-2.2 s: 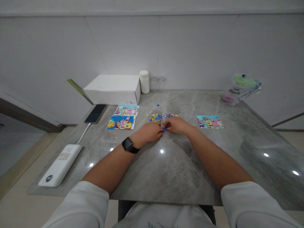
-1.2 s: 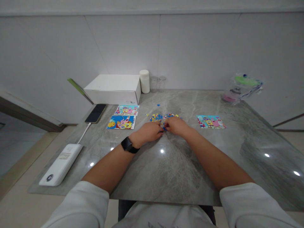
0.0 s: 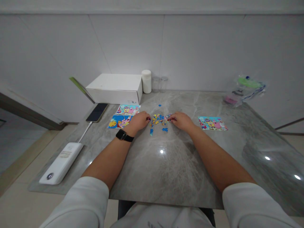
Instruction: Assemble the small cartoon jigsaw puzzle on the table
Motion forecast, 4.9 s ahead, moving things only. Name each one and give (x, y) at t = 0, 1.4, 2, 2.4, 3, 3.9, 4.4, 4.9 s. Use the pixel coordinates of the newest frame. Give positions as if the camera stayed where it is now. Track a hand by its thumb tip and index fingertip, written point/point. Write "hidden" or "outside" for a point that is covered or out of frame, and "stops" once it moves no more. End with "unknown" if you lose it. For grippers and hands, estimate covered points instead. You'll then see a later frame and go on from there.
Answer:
yellow and blue puzzle piece: hidden hidden (149, 114) (150, 113) (153, 122) (150, 146) stops
yellow puzzle piece: hidden hidden hidden hidden hidden (156, 122) (151, 133) (151, 141)
left hand: (148, 120)/(150, 120) (145, 113)/(148, 112) (143, 113)/(147, 112) (147, 113)/(148, 113) (153, 123)/(151, 125) (143, 144)/(146, 140) (148, 151)/(152, 150) (150, 156)/(153, 151)
right hand: (171, 121)/(167, 120) (158, 118)/(156, 117) (153, 114)/(153, 114) (152, 114)/(152, 113) (153, 123)/(153, 122) (159, 123)/(158, 122) (154, 133)/(153, 132) (154, 138)/(151, 139)

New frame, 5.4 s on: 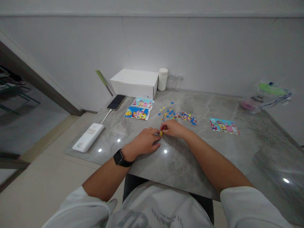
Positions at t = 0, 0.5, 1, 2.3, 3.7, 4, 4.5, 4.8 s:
yellow and blue puzzle piece: hidden hidden hidden (163, 119) (163, 135) stops
right hand: (164, 131)/(161, 131) (165, 130)/(162, 129) (176, 114)/(174, 114) (166, 121)/(162, 120) (165, 136)/(163, 135) (165, 136)/(163, 136) (165, 136)/(162, 136) (167, 131)/(165, 131)

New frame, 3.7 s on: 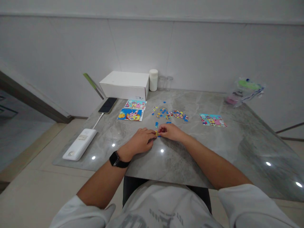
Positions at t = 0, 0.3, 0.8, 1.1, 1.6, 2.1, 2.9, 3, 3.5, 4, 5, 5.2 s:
left hand: (152, 141)/(158, 139) (153, 142)/(158, 139) (155, 143)/(160, 139) (155, 144)/(159, 139) (154, 144)/(158, 139) (154, 143)/(158, 140) (155, 111)/(157, 109) (158, 108)/(160, 106) (156, 109)/(160, 109) (158, 110)/(163, 111) (160, 110)/(165, 109) (159, 109)/(164, 107)
right hand: (160, 134)/(158, 134) (160, 135)/(157, 135) (160, 135)/(157, 135) (161, 130)/(160, 130) (166, 112)/(165, 111) (164, 116)/(162, 116) (182, 110)/(180, 108) (181, 111)/(178, 109) (181, 109)/(178, 109) (177, 110)/(174, 110) (176, 113)/(171, 111) (176, 109)/(172, 107)

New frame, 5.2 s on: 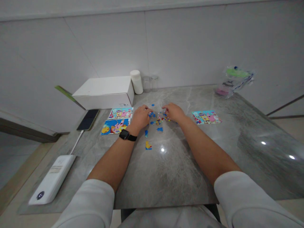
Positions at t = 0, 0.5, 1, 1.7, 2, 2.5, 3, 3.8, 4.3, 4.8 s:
white and blue puzzle piece: hidden (159, 112) (156, 108) (161, 121) (165, 119) (167, 129) stops
left hand: (147, 115)/(152, 112) (143, 110)/(149, 106) (154, 108)/(153, 109) (159, 126)/(159, 124) (163, 124)/(163, 125) (160, 122)/(160, 123) (151, 116)/(152, 116) stops
right hand: (166, 112)/(162, 109) (162, 114)/(160, 113) (157, 112)/(158, 107) (165, 125)/(160, 118) (168, 122)/(162, 116) (168, 129)/(166, 129) (169, 130)/(168, 130) (166, 113)/(168, 112) (173, 110)/(173, 109) (174, 114)/(172, 114)

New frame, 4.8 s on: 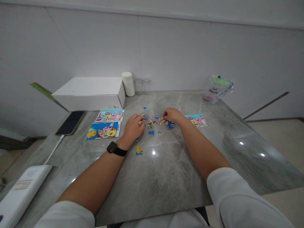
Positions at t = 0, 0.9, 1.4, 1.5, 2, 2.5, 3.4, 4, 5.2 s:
blue puzzle section: (152, 133) (152, 133) (152, 133) (152, 133) (152, 133) (152, 133) (151, 133) (148, 133) (143, 135)
blue puzzle piece: hidden hidden (157, 117) (157, 117) (151, 118) (148, 128) (150, 132) (147, 133) (141, 135)
left hand: (144, 121)/(146, 120) (144, 122)/(146, 120) (144, 121)/(146, 119) (144, 121)/(146, 119) (148, 120)/(148, 120) (147, 129)/(146, 131) (146, 130)/(144, 133) (135, 132)/(134, 132) (137, 135)/(137, 135)
right hand: (165, 118)/(163, 117) (161, 113)/(157, 112) (158, 118)/(157, 117) (158, 117)/(157, 117) (152, 117)/(151, 116) (155, 127)/(153, 127) (154, 133)/(152, 132) (149, 132)/(149, 131) (145, 135)/(144, 134)

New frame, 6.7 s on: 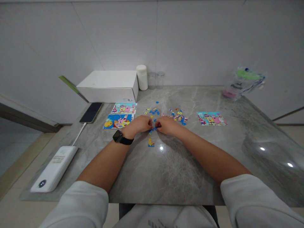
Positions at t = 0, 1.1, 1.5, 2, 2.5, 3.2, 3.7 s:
pink and white puzzle piece: hidden hidden hidden (177, 111) (165, 116) stops
left hand: (151, 128)/(150, 128) (152, 127)/(150, 128) (153, 114)/(151, 115) (153, 110)/(152, 111) (165, 117)/(161, 119) (163, 115)/(161, 119) (164, 122)/(162, 124)
right hand: (158, 129)/(156, 128) (160, 123)/(158, 122) (182, 109)/(181, 109) (178, 115)/(177, 115) (166, 117)/(165, 117) (164, 115)/(164, 112) (164, 117)/(165, 113)

